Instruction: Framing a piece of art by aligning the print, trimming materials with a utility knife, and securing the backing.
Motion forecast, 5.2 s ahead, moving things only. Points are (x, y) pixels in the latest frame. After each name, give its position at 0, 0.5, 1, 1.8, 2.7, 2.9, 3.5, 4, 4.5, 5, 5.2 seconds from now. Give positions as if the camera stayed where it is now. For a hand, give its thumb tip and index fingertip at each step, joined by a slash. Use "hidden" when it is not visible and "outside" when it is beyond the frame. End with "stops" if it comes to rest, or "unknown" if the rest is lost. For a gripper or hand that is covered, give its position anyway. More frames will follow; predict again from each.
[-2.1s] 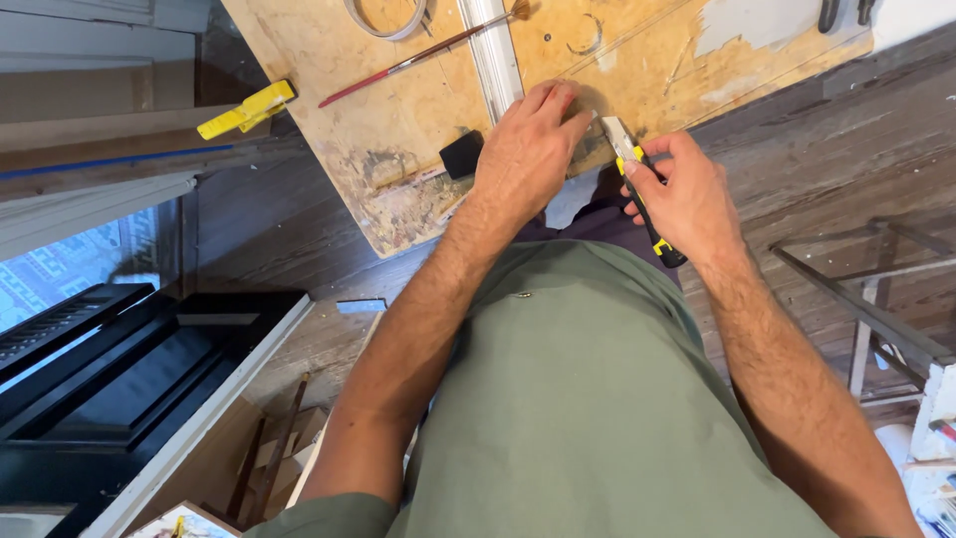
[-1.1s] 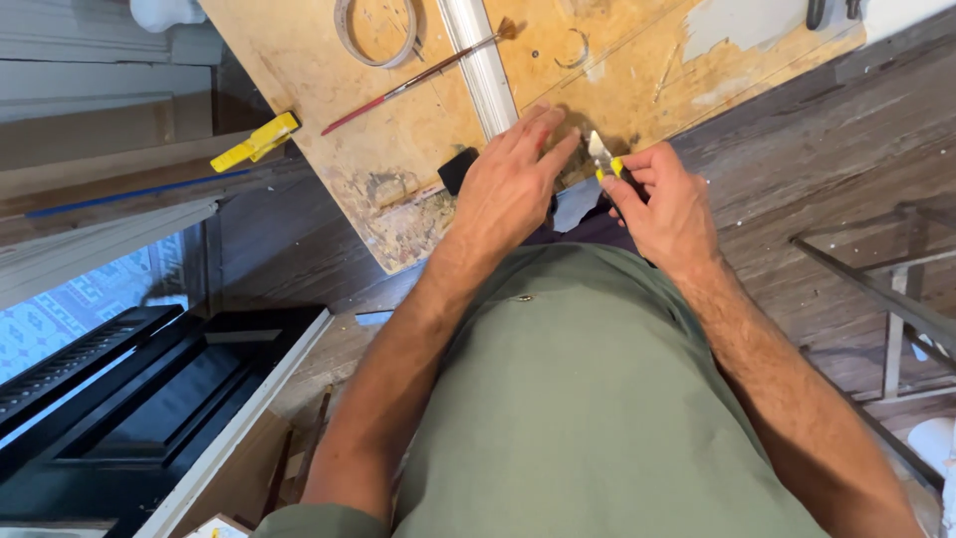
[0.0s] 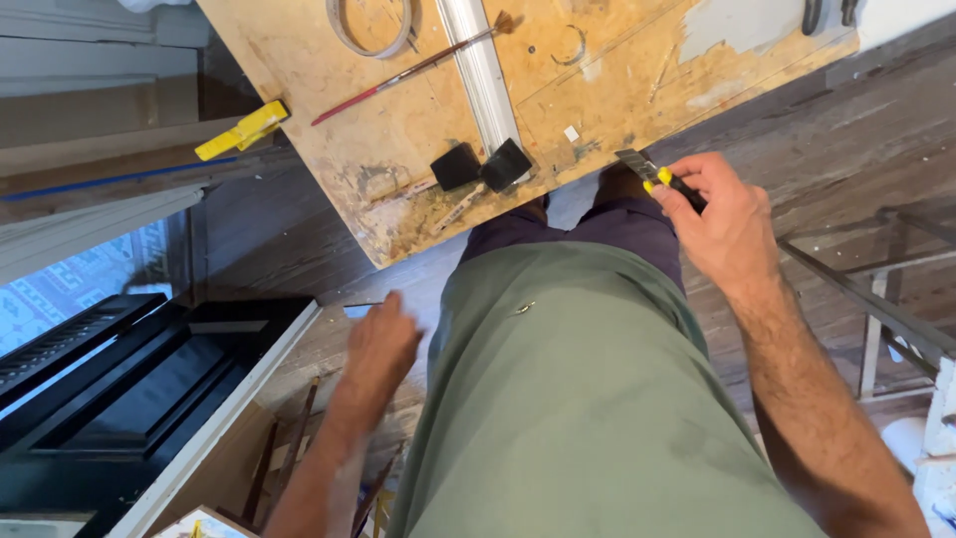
yellow and black utility knife: (668, 182) (640, 144) (641, 148) (638, 149) (636, 146) (635, 147) (633, 150) (641, 146) (632, 149) (631, 168) (650, 188)
left hand: (418, 334)/(403, 332) (546, 157)/(547, 133) (543, 135)/(557, 118) (540, 140)/(556, 125) (548, 143)/(570, 121) (544, 140)/(570, 122) (537, 143)/(553, 109) (541, 135)/(558, 117) (542, 143)/(563, 119) (540, 140)/(557, 113) (548, 138)/(548, 128)
right hand: (662, 184)/(675, 173) (630, 152)/(647, 133) (626, 153)/(642, 138) (623, 155)/(642, 139) (618, 151)/(636, 136) (617, 152)/(633, 137) (614, 155)/(630, 140) (623, 150)/(640, 136) (611, 150)/(631, 132) (622, 151)/(634, 143) (648, 160)/(653, 158)

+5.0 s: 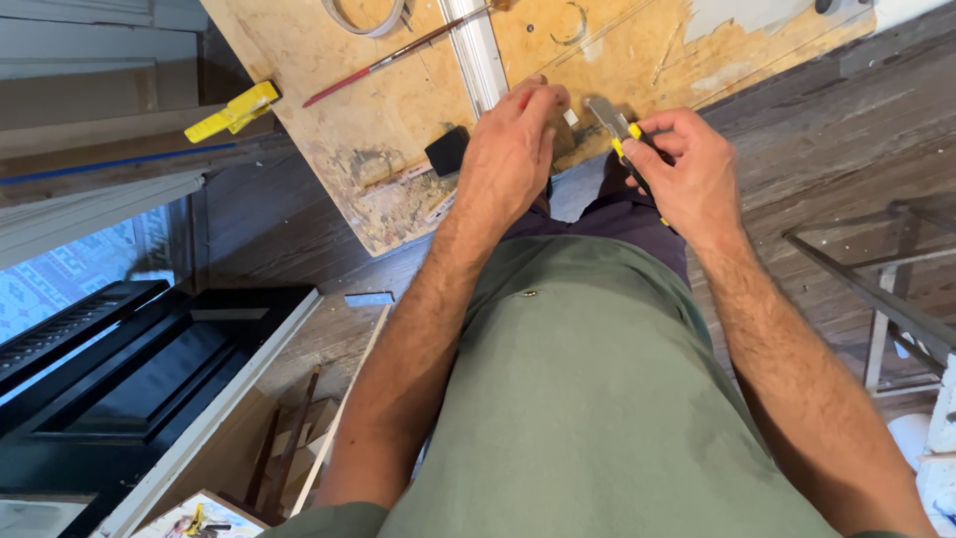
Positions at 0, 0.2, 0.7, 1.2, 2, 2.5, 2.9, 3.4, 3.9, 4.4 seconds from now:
yellow and black utility knife: (635, 160) (655, 181) (834, 212) outside outside outside outside outside outside outside
left hand: (541, 130)/(559, 102) (549, 128)/(550, 117) (724, 132)/(679, 143) outside outside outside outside outside outside outside
right hand: (626, 142)/(639, 134) (652, 152)/(658, 150) (784, 245)/(793, 244) outside outside outside outside outside outside outside

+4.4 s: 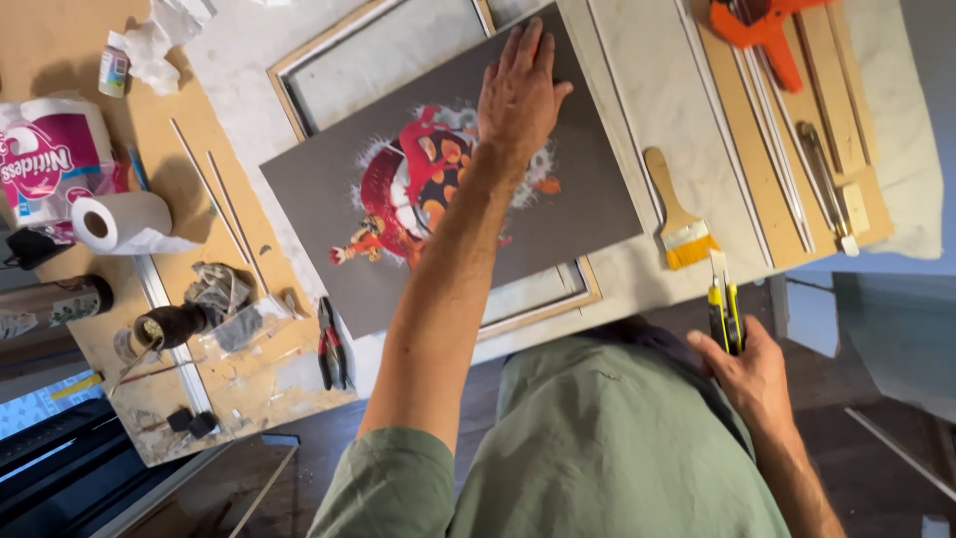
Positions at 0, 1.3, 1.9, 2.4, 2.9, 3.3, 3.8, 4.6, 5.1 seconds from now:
yellow and black utility knife: (724, 311) (652, 251) (679, 177) (673, 173) (675, 179) (686, 186) (678, 200) (686, 189) (685, 166)
grey art print with red mouth illustration: (453, 172) (481, 178) (462, 177) (461, 183) (461, 191) (457, 195) (461, 195) (459, 198) (466, 189)
left hand: (568, 88)/(546, 34) (336, 191)/(307, 165) (349, 266)/(325, 245) (361, 327)/(344, 312) (359, 337)/(350, 322) (372, 343)/(347, 324) (387, 333)/(349, 317) (362, 339)/(341, 326) (372, 333)/(351, 319)
right hand: (693, 335)/(723, 353) (622, 276)/(636, 274) (648, 212)/(675, 210) (649, 210)/(671, 201) (653, 210)/(678, 211) (650, 209)/(679, 210) (643, 215)/(665, 210) (654, 207)/(675, 201) (654, 199)/(677, 192)

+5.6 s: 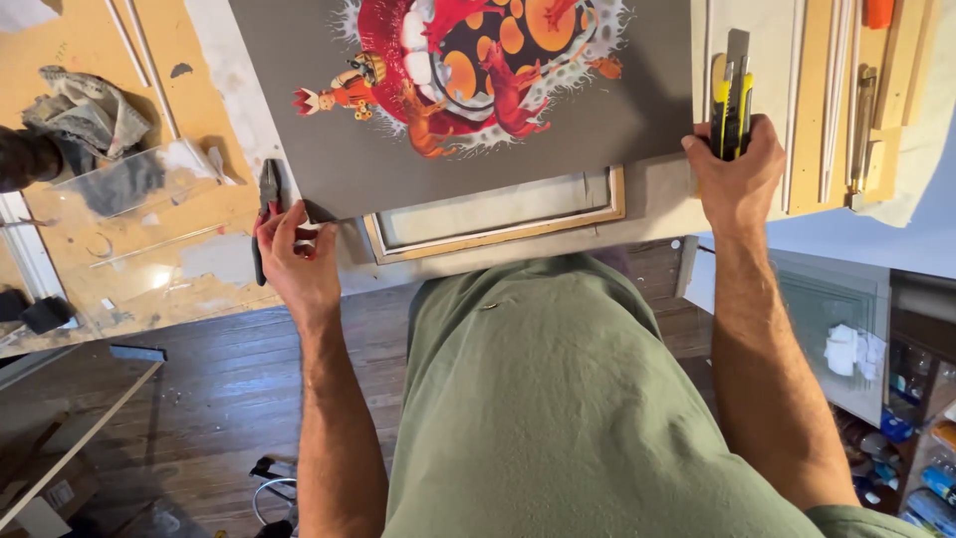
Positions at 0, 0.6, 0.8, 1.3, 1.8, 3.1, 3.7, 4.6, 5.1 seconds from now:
yellow and black utility knife: (732, 105) (730, 101) (730, 98) (731, 97) (732, 97) (741, 110) (729, 107) (696, 131) (696, 129)
grey art print with red mouth illustration: (471, 52) (472, 59) (472, 60) (478, 67) (481, 68) (493, 66) (476, 56) (471, 66) (472, 68)
right hand: (691, 137)/(715, 128) (691, 132)/(719, 123) (692, 132)/(716, 125) (692, 128)/(719, 119) (692, 130)/(715, 122) (690, 136)/(721, 140) (689, 143)/(717, 132) (672, 160)/(706, 143) (672, 157)/(707, 146)

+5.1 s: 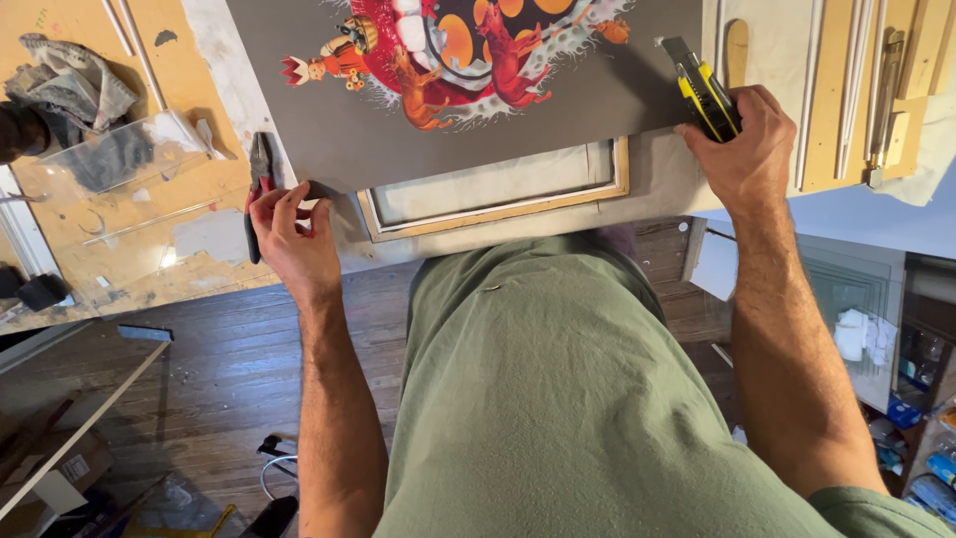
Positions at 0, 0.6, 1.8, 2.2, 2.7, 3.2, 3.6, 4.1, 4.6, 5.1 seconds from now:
yellow and black utility knife: (707, 97) (712, 95) (709, 97) (712, 98) (740, 86) (739, 70) (736, 70) (730, 70) (734, 70) (783, 92)
grey art print with red mouth illustration: (469, 30) (489, 32) (487, 36) (486, 34) (489, 32) (485, 34) (475, 19) stops
left hand: (322, 202)/(307, 186) (312, 202)/(306, 186) (313, 199)/(308, 185) (311, 198)/(315, 188) (310, 209)/(321, 175) (306, 217)/(319, 180) (306, 222)/(321, 188) (305, 228)/(318, 193) (517, 152)/(546, 126) (661, 138)/(670, 102)
right hand: (681, 128)/(718, 115) (687, 126)/(727, 109) (685, 127)/(722, 111) (687, 131)/(725, 113) (697, 123)/(728, 108) (697, 107)/(734, 106) (695, 108)/(728, 105) (693, 108)/(725, 112) (696, 106)/(719, 110) (733, 121)/(759, 133)

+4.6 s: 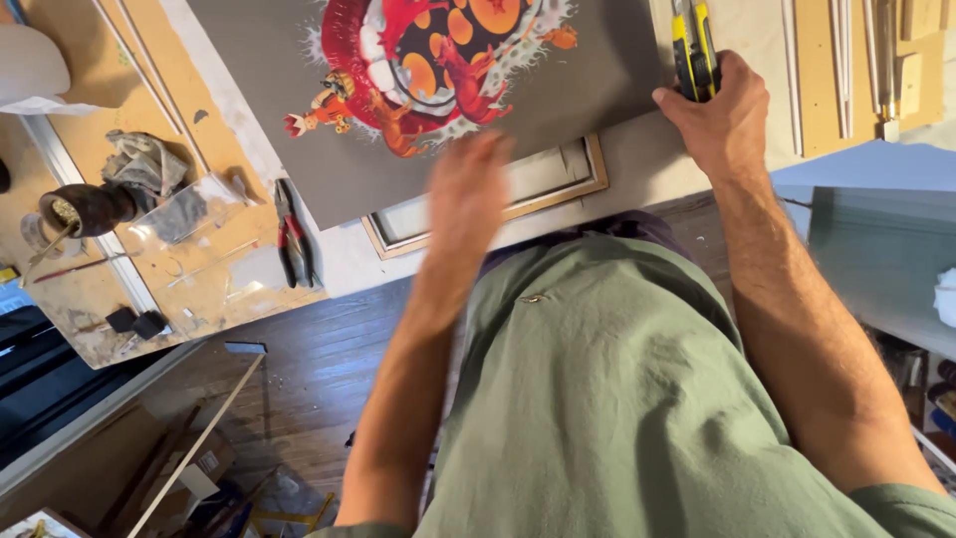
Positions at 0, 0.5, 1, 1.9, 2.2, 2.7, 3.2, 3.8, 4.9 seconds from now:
yellow and black utility knife: (695, 49) (746, 64) (725, 153) (689, 157) (689, 157) (801, 179) (819, 103) (796, 116) (796, 116)
left hand: (486, 166)/(506, 139) (632, 128)/(628, 95) (643, 122)/(627, 99) (624, 118)/(645, 95) (634, 110)/(654, 96) (645, 108)/(662, 100) (652, 104)/(648, 112) (391, 191)/(373, 172) (320, 226)/(319, 221)
right hand: (662, 91)/(689, 90) (701, 101)/(732, 108) (712, 177)/(736, 192) (682, 178)/(709, 199) (682, 183)/(710, 202) (788, 200)/(799, 216) (799, 130)/(848, 110) (673, 118)/(695, 97) (651, 89)/(673, 76)

